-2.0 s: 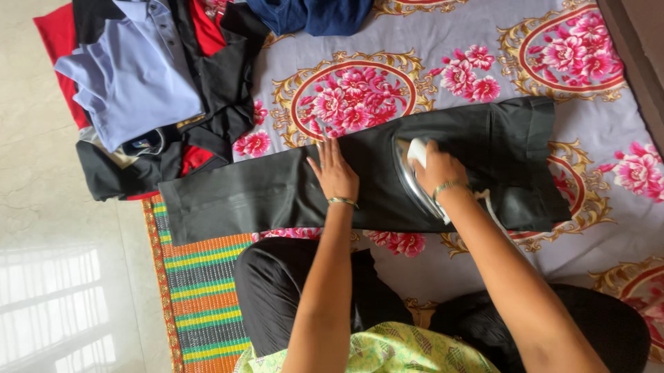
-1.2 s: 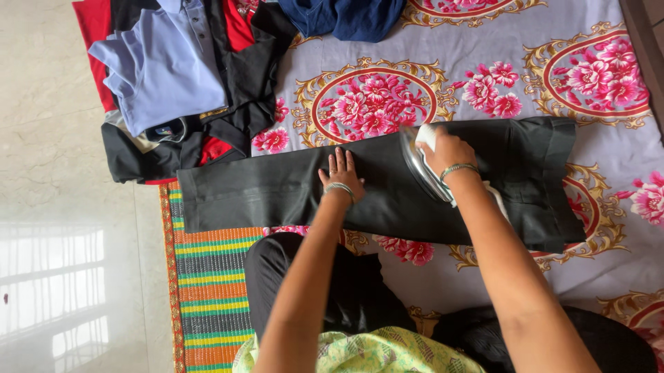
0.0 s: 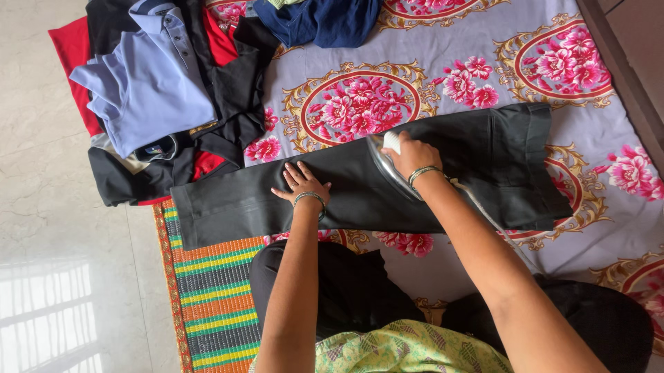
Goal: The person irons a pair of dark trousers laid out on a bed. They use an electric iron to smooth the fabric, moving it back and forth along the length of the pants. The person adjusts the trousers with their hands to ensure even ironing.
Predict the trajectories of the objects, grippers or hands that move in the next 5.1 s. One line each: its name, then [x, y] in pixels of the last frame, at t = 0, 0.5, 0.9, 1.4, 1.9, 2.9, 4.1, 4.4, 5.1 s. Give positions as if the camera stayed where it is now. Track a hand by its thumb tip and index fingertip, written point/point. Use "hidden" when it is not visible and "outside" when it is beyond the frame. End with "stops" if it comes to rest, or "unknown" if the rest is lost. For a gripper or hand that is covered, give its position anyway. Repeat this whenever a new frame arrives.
white and chrome electric iron: [399, 165] [426, 157] [447, 171] [451, 159] [450, 150] [404, 166] [500, 152] [507, 141] [509, 144]
left hand: [330, 185]/[297, 162] [329, 184]/[297, 162] [334, 175]/[304, 155] [407, 168]/[392, 142] [412, 175]/[396, 149] [360, 167]/[344, 150] [440, 187]/[440, 161] [443, 189]/[439, 161] [449, 204]/[457, 181]
right hand: [384, 149]/[404, 143] [415, 132]/[439, 132] [439, 143]/[462, 150] [443, 133]/[464, 139] [445, 125]/[464, 130] [391, 157]/[405, 149] [498, 127]/[520, 133] [506, 114]/[530, 117] [508, 120]/[532, 124]

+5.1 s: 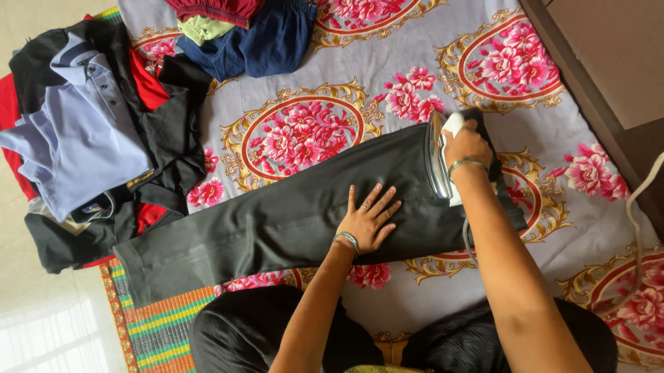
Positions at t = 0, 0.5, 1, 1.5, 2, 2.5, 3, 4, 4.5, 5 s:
white and chrome electric iron: [448, 155] [455, 156] [542, 206] [490, 147] [566, 197] [565, 206] [565, 205] [565, 205] [566, 202] [562, 201]
dark grey trousers: [320, 212] [320, 212] [320, 212] [320, 212] [320, 212] [320, 224] [320, 227] [318, 224] [331, 222] [322, 225]
left hand: [393, 226]/[399, 201] [392, 231]/[401, 205] [393, 231]/[403, 205] [391, 230]/[400, 204] [395, 233]/[403, 207] [488, 145]/[465, 103] [482, 174]/[489, 149] [488, 147]/[482, 138] [532, 202]/[522, 163] [506, 233]/[496, 198]
right hand: [443, 131]/[467, 132] [450, 130]/[471, 128] [537, 182]/[568, 176] [485, 128]/[510, 119] [565, 174]/[588, 175] [562, 185]/[587, 185] [562, 183]/[585, 187] [561, 188]/[578, 201] [563, 182]/[581, 194] [557, 189]/[589, 185]

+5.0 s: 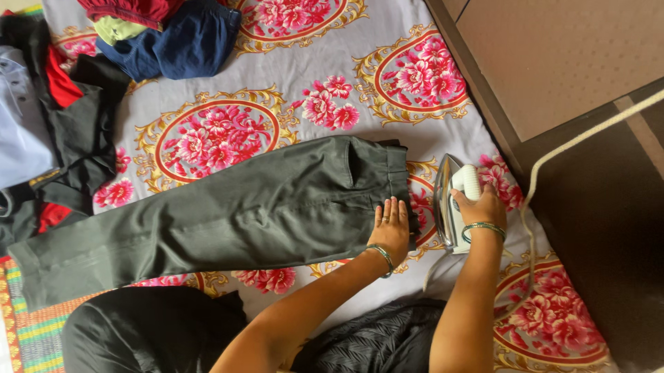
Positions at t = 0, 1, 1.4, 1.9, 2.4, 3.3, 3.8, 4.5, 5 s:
white and chrome electric iron: [459, 204] [423, 232] [413, 227] [397, 204] [386, 192] [457, 174] [499, 162] [470, 180] [479, 185]
left hand: [408, 234]/[400, 200] [390, 254]/[394, 247] [398, 150]/[392, 138] [395, 141]/[389, 133] [369, 161]/[381, 147] [378, 220]/[369, 187] [400, 261]/[400, 221] [390, 265]/[401, 227] [391, 261]/[402, 226]
right hand: [452, 193]/[482, 191] [419, 203]/[435, 217] [413, 206]/[437, 212] [406, 206]/[429, 213] [405, 179]/[425, 189] [482, 167]/[495, 176] [512, 174]/[535, 174] [471, 187]/[490, 183] [470, 193]/[493, 189]

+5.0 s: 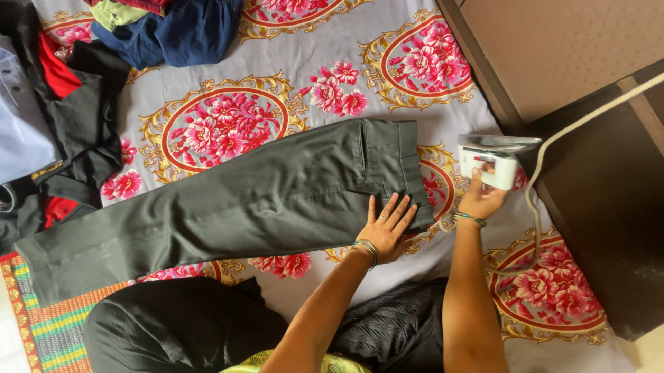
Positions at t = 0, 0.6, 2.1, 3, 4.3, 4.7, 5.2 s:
dark grey trousers: [239, 209] [239, 209] [267, 213] [253, 250] [253, 188] [260, 187] [260, 188]
left hand: [404, 240]/[414, 206] [403, 243]/[414, 206] [157, 235]/[149, 228] outside [329, 241]/[339, 215] [312, 226]/[319, 202] [380, 229]/[389, 213]
right hand: [477, 172]/[499, 167] [472, 177]/[479, 171] [423, 227]/[411, 211] [470, 187]/[473, 163] [398, 187]/[407, 181] [411, 187]/[421, 177] [404, 192]/[421, 182]

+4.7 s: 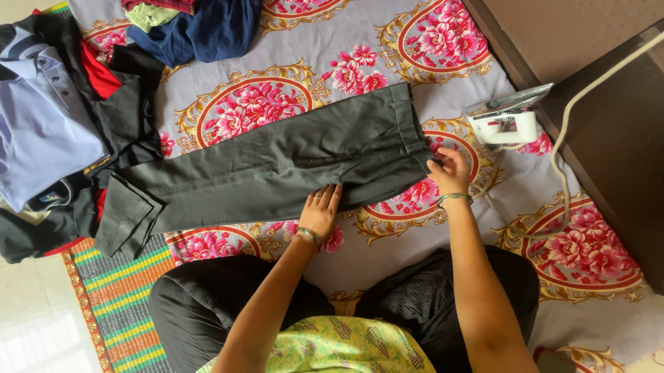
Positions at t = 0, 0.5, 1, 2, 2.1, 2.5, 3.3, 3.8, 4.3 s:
white and chrome electric iron: [505, 118] [505, 118] [505, 118] [505, 118] [505, 118] [505, 118] [463, 144] [426, 176] [414, 183]
left hand: [332, 206]/[338, 182] [399, 206]/[407, 189] [403, 204]/[415, 182] [411, 103]/[404, 87] [414, 106]/[406, 82] [424, 189]/[408, 118] [416, 188]/[398, 116] [380, 186]/[362, 153] [304, 178]/[281, 157]
right hand: [428, 164]/[437, 153] [421, 169]/[438, 158] [424, 174]/[437, 175] [435, 190]/[443, 194] [437, 191]/[445, 193] [441, 188]/[453, 186] [471, 137]/[485, 142] [429, 161]/[450, 161] [423, 183]/[430, 166]

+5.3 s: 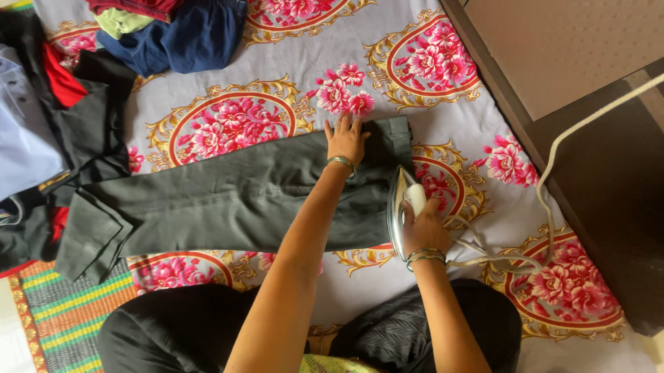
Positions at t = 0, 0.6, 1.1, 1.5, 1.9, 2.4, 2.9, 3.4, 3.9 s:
white and chrome electric iron: [409, 212] [418, 207] [416, 199] [415, 202] [431, 206] [391, 147] [381, 138] stops
left hand: [367, 132]/[362, 118] [393, 126]/[392, 113] [413, 123]/[408, 102] [390, 156]/[389, 131] [383, 196]/[388, 133] [382, 210]/[367, 166] [394, 253]/[394, 234] [398, 258]/[410, 231] [399, 260]/[411, 229]
right hand: [406, 202]/[429, 208] [416, 200]/[437, 206] [410, 196]/[431, 201] [412, 190]/[435, 193] [432, 186]/[455, 187] [383, 123]/[409, 117] [373, 125]/[396, 117] [372, 132]/[392, 119] [379, 133]/[394, 115]

